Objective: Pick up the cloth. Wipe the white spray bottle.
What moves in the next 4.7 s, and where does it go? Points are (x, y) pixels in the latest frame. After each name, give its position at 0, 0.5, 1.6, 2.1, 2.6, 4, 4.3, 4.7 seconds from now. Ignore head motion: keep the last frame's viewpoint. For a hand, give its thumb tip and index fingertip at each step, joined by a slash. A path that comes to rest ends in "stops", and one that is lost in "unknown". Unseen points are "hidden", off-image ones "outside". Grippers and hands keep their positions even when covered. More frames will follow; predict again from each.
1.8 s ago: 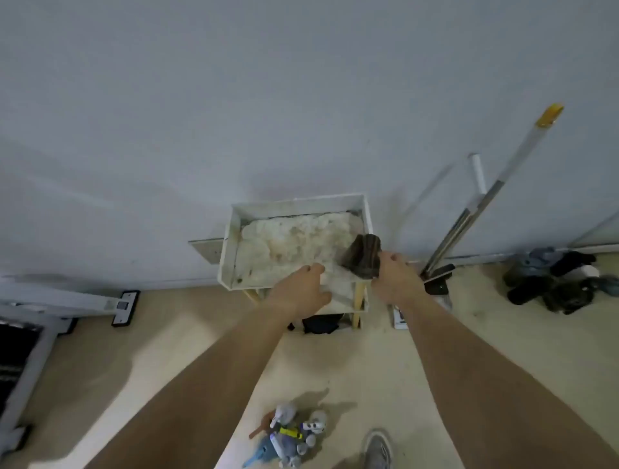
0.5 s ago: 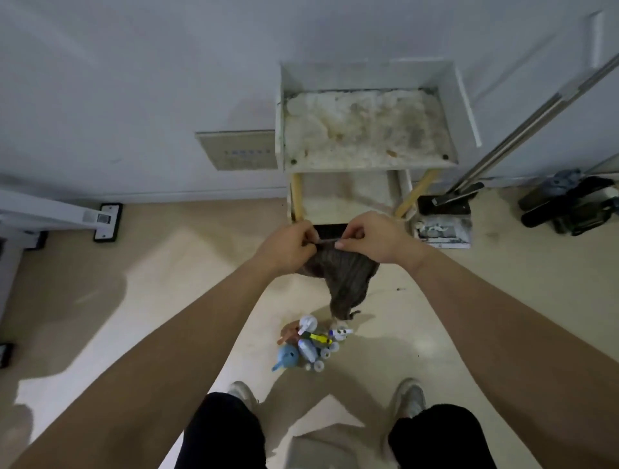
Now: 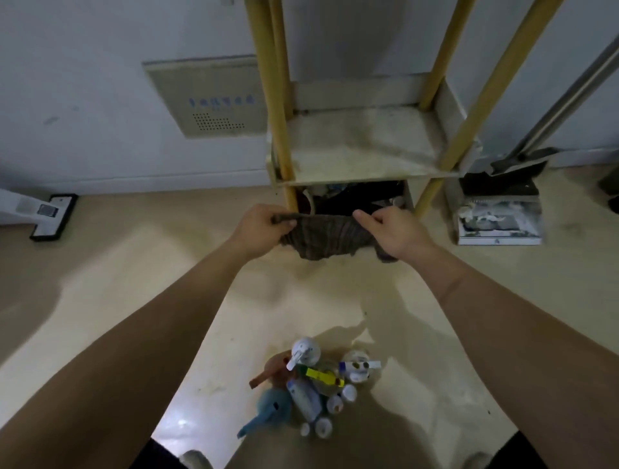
gray-brown striped cloth: (329, 235) (352, 316) (367, 384) (345, 392) (333, 388) (418, 373) (410, 367) (396, 344)
left hand: (290, 223)/(292, 228) (327, 285)/(338, 286) (316, 342)/(335, 336) (325, 357)/(326, 331) (312, 370)/(306, 321) (347, 377)/(347, 354) (353, 368)/(351, 356) (372, 360)/(363, 348)
right hand: (355, 210)/(382, 237) (372, 290)/(369, 289) (386, 334)/(375, 327) (370, 386)/(358, 333) (361, 400)/(374, 316) (429, 374)/(429, 365) (416, 368)/(418, 359) (404, 339)/(397, 340)

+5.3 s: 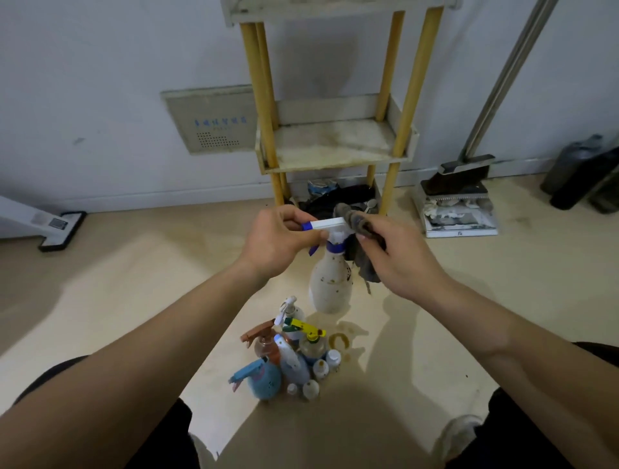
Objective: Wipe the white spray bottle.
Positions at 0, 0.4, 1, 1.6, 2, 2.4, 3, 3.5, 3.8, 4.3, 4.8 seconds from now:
gray-brown striped cloth: (359, 240) (350, 236) (321, 226) (321, 253) (326, 212) (327, 219) (331, 250) (341, 267) (328, 250) (356, 227) (324, 231)
white spray bottle with blue trigger: (331, 273) (320, 270) (315, 259) (306, 251) (312, 254) (316, 259) (325, 264) (323, 279) (321, 274) (330, 246) (311, 217)
left hand: (326, 234)/(313, 229) (301, 226)/(292, 225) (295, 218)/(289, 224) (286, 213)/(279, 217) (301, 226)/(296, 229) (305, 220)/(300, 226) (297, 210)/(298, 218) (299, 213)/(299, 216) (313, 216)/(300, 221) (334, 262)/(329, 248) (311, 234)/(318, 235)
right hand: (360, 234)/(345, 227) (353, 219)/(340, 220) (324, 261)/(315, 229) (327, 269)/(318, 242) (314, 247)/(312, 214) (325, 255)/(321, 221) (326, 250)/(332, 237) (325, 252)/(315, 245) (319, 250)/(318, 236) (347, 201)/(336, 204) (323, 238)/(336, 199)

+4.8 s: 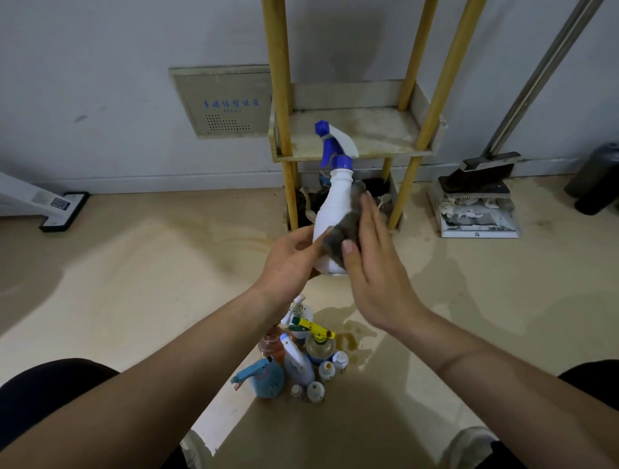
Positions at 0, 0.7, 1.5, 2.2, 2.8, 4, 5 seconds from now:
gray-brown striped cloth: (346, 230) (345, 230) (369, 218) (347, 223) (341, 231) (388, 205) (386, 202)
white spray bottle with blue trigger: (335, 215) (325, 201) (350, 217) (330, 213) (326, 219) (345, 247) (347, 251)
left hand: (330, 232)/(337, 233) (325, 221)/(331, 215) (339, 238)/(340, 224) (331, 236)/(328, 218) (332, 244)/(324, 218) (356, 282)/(339, 221) (357, 284)/(342, 223)
right hand: (345, 238)/(360, 194) (342, 241)/(360, 195) (373, 208)/(371, 181) (353, 230)/(347, 187) (347, 244)/(339, 196) (384, 191)/(376, 174) (383, 196)/(378, 180)

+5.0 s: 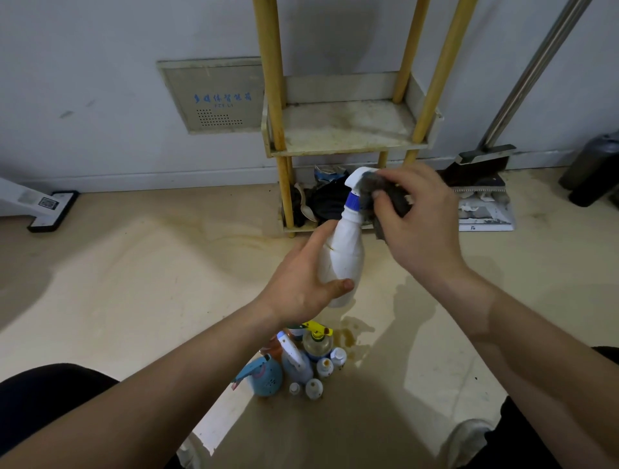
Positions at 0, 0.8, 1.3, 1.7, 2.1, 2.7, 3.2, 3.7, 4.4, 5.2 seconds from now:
gray-brown striped cloth: (383, 196) (355, 239) (335, 217) (357, 226) (320, 217) (316, 232) (362, 213) (325, 219) (327, 216) (346, 208)
white spray bottle with blue trigger: (343, 248) (325, 230) (304, 204) (325, 207) (305, 212) (295, 196) (335, 220) (308, 210) (312, 200) (329, 209)
left hand: (354, 281)/(338, 219) (347, 256)/(324, 207) (320, 218)/(301, 198) (308, 217)/(306, 198) (312, 229)/(314, 212) (298, 206)/(307, 203) (318, 231)/(327, 210) (314, 222)/(315, 212) (313, 218)/(314, 195) (326, 219)/(325, 196)
right hand: (380, 191)/(374, 174) (352, 222)/(342, 207) (340, 236)/(333, 193) (357, 227)/(361, 181) (332, 246)/(320, 195) (321, 264)/(315, 213) (364, 212)/(357, 185) (329, 249)/(326, 197) (337, 244)/(320, 198) (352, 220)/(345, 178)

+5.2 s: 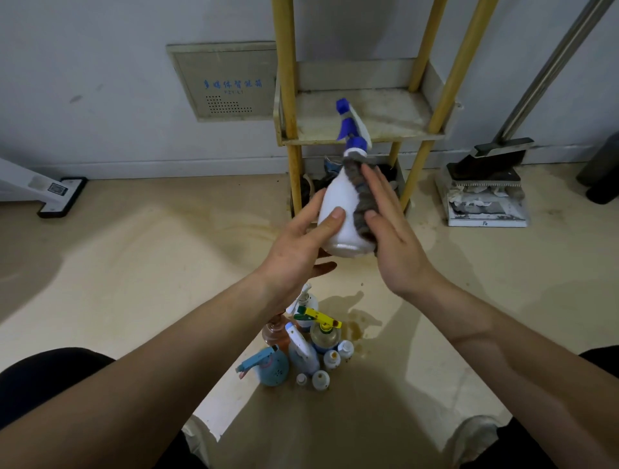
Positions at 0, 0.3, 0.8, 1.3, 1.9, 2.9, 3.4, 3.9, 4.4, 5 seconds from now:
gray-brown striped cloth: (363, 198) (364, 206) (358, 220) (363, 205) (369, 229) (358, 232) (363, 239) (368, 238) (367, 244) (346, 236)
white spray bottle with blue trigger: (345, 198) (338, 202) (323, 211) (338, 222) (333, 238) (342, 261) (345, 262) (338, 256) (344, 262) (329, 258)
left hand: (343, 208)/(341, 185) (345, 209)/(328, 191) (345, 224)/(303, 180) (356, 227)/(326, 187) (363, 248)/(327, 195) (374, 272)/(350, 225) (372, 282)/(351, 226) (360, 279)/(341, 222) (364, 287)/(347, 225) (355, 269)/(332, 225)
right hand: (369, 210)/(363, 166) (365, 217)/(367, 174) (364, 219)/(354, 186) (366, 201)/(351, 173) (369, 206)/(344, 192) (345, 224)/(332, 209) (349, 225)/(336, 228) (355, 233)/(342, 207) (347, 224)/(350, 218) (347, 228)/(330, 214)

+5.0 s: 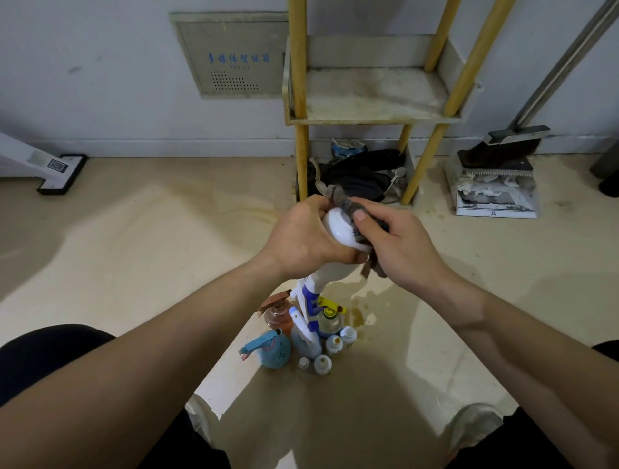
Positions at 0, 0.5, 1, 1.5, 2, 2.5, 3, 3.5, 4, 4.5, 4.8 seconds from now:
gray-brown striped cloth: (358, 219) (358, 209) (342, 199) (347, 191) (359, 193) (359, 183) (365, 189) (333, 182) (328, 174) (348, 189) (325, 216)
white spray bottle with blue trigger: (339, 242) (328, 210) (319, 206) (352, 224) (335, 190) (338, 195) (339, 198) (319, 202) (320, 203) (328, 204) (314, 237)
left hand: (366, 254)/(342, 207) (346, 214)/(319, 179) (342, 201)/(301, 191) (362, 233)/(346, 228) (368, 231)/(322, 204) (332, 202)/(336, 208) (317, 209)/(319, 194) (300, 193)/(314, 201) (306, 201)/(317, 210) (292, 210)/(302, 208) (264, 236)/(278, 188)
right hand: (359, 211)/(341, 196) (329, 249)/(347, 182) (336, 226)/(347, 180) (369, 212)/(364, 174) (368, 223)/(367, 178) (368, 211)/(364, 166) (365, 213)/(358, 170) (346, 219)/(343, 169) (350, 216)/(336, 162) (314, 246)/(343, 170) (316, 276)/(315, 201)

